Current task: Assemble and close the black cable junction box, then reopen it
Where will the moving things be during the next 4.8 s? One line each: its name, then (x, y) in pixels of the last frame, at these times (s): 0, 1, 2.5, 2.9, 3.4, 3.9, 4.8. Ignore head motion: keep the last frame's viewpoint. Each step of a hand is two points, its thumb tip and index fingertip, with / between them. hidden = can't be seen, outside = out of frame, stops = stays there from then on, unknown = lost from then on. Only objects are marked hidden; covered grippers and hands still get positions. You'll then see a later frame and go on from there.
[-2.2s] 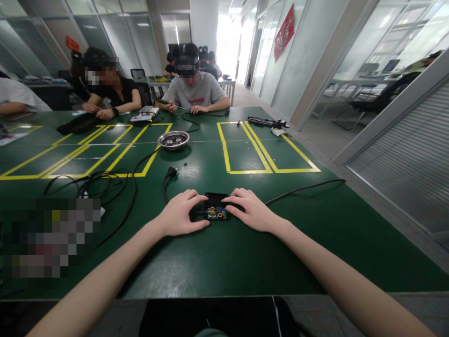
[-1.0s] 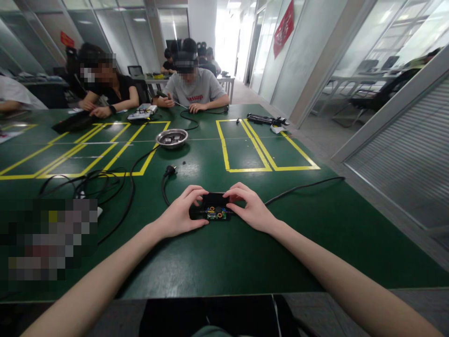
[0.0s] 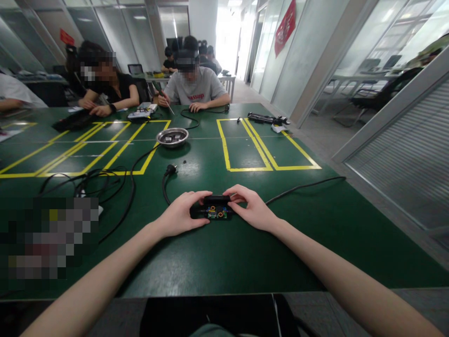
black junction box cover: (217, 199) (219, 209) (219, 212) (219, 212) (219, 212) (219, 212) (217, 203)
left hand: (206, 221)/(211, 195) (207, 221)/(211, 209) (210, 219)/(212, 211) (213, 219)/(213, 213) (214, 221)/(214, 213) (218, 217)/(216, 210) (217, 213)/(210, 204)
right hand: (230, 204)/(223, 198) (234, 218)/(220, 210) (228, 219)/(217, 211) (226, 219)/(217, 212) (220, 224)/(220, 215) (220, 221)/(218, 208) (223, 211)/(219, 204)

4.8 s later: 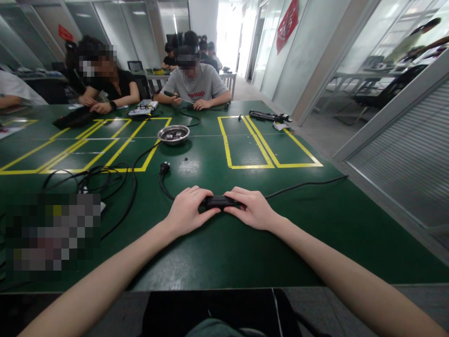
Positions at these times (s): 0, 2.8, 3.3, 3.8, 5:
black junction box base: (219, 205) hidden hidden hidden (224, 232)
circuit board with black power cable: (219, 203) hidden hidden hidden (224, 212)
left hand: (219, 210)/(212, 201) (216, 215)/(223, 206) (216, 215)/(222, 208) (216, 216)/(222, 209) (214, 230)/(217, 210)

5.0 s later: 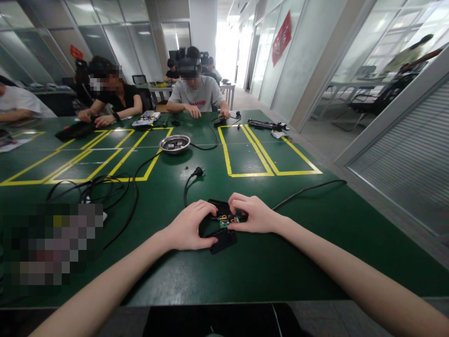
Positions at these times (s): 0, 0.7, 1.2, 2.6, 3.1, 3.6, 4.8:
black junction box base: (224, 242) (219, 235) (219, 235) (219, 235) (216, 235) (216, 222) (217, 221)
circuit board with black power cable: (225, 221) (219, 220) (216, 216) (215, 213) (216, 229) (216, 216) (217, 217)
left hand: (215, 240)/(218, 219) (215, 233)/(220, 214) (213, 225)/(217, 214) (200, 217)/(200, 216) (198, 231)/(194, 234) (202, 216)/(197, 221) (200, 217)/(197, 222)
right hand: (228, 228)/(234, 217) (230, 218)/(226, 219) (226, 215)/(222, 215) (227, 213)/(222, 212) (230, 229)/(230, 227) (234, 210)/(234, 213) (235, 209)/(237, 216)

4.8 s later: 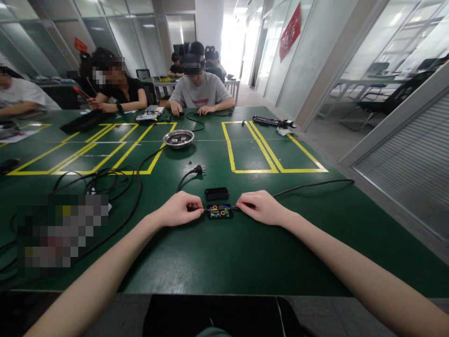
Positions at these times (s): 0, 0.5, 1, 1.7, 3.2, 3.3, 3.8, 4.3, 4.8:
black junction box cover: (217, 194) (217, 194) (217, 194) (217, 194) (218, 200) (218, 200) (219, 206) (220, 206) (222, 209)
left hand: (203, 211)/(199, 216) (202, 212)/(202, 214) (206, 207)/(198, 215) (207, 206)/(211, 198) (209, 205)/(207, 198) (209, 206)/(207, 199) (208, 222)/(211, 205) (209, 219)/(212, 207) (214, 217)/(216, 208)
right hand: (237, 205)/(239, 211) (236, 208)/(236, 214) (233, 204)/(233, 209) (231, 202)/(221, 196) (229, 198)/(222, 193) (229, 199)/(222, 195) (231, 213)/(226, 209) (233, 218)/(220, 205) (233, 213)/(220, 206)

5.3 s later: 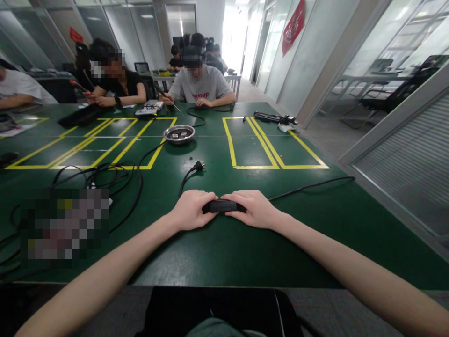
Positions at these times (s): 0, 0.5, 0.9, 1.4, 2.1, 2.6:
left hand: (217, 211)/(216, 205) (223, 216)/(219, 206) (224, 216)/(221, 202) (223, 214)/(219, 204) (221, 214)/(215, 205) (218, 203)/(221, 190)
right hand: (226, 214)/(221, 201) (225, 216)/(221, 204) (227, 213)/(219, 202) (228, 210)/(219, 196) (226, 210)/(224, 203) (231, 206)/(220, 192)

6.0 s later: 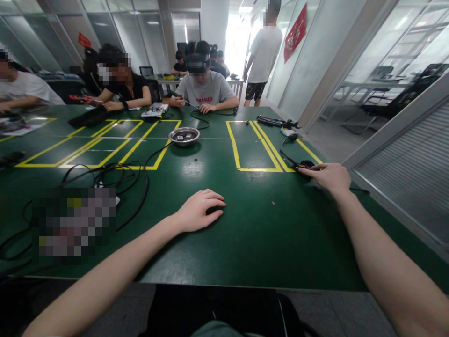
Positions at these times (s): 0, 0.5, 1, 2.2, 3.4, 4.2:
black junction box base: (304, 170) (302, 171) (287, 174) (232, 230) (229, 220) (229, 220)
black junction box cover: (307, 164) (311, 163) (294, 167) (226, 198) (227, 192) (227, 192)
circuit board with black power cable: (306, 167) (314, 166) (296, 170) (229, 213) (226, 204) (228, 210)
left hand: (222, 212)/(225, 209) (222, 213)/(225, 210) (222, 212)/(226, 210) (221, 214)/(218, 212) (217, 205)/(215, 205) (217, 209)/(223, 206)
right hand: (297, 169)/(308, 173) (308, 165)/(319, 165) (283, 173)/(289, 173) (231, 229)/(222, 201) (236, 209)/(232, 203) (239, 216)/(233, 209)

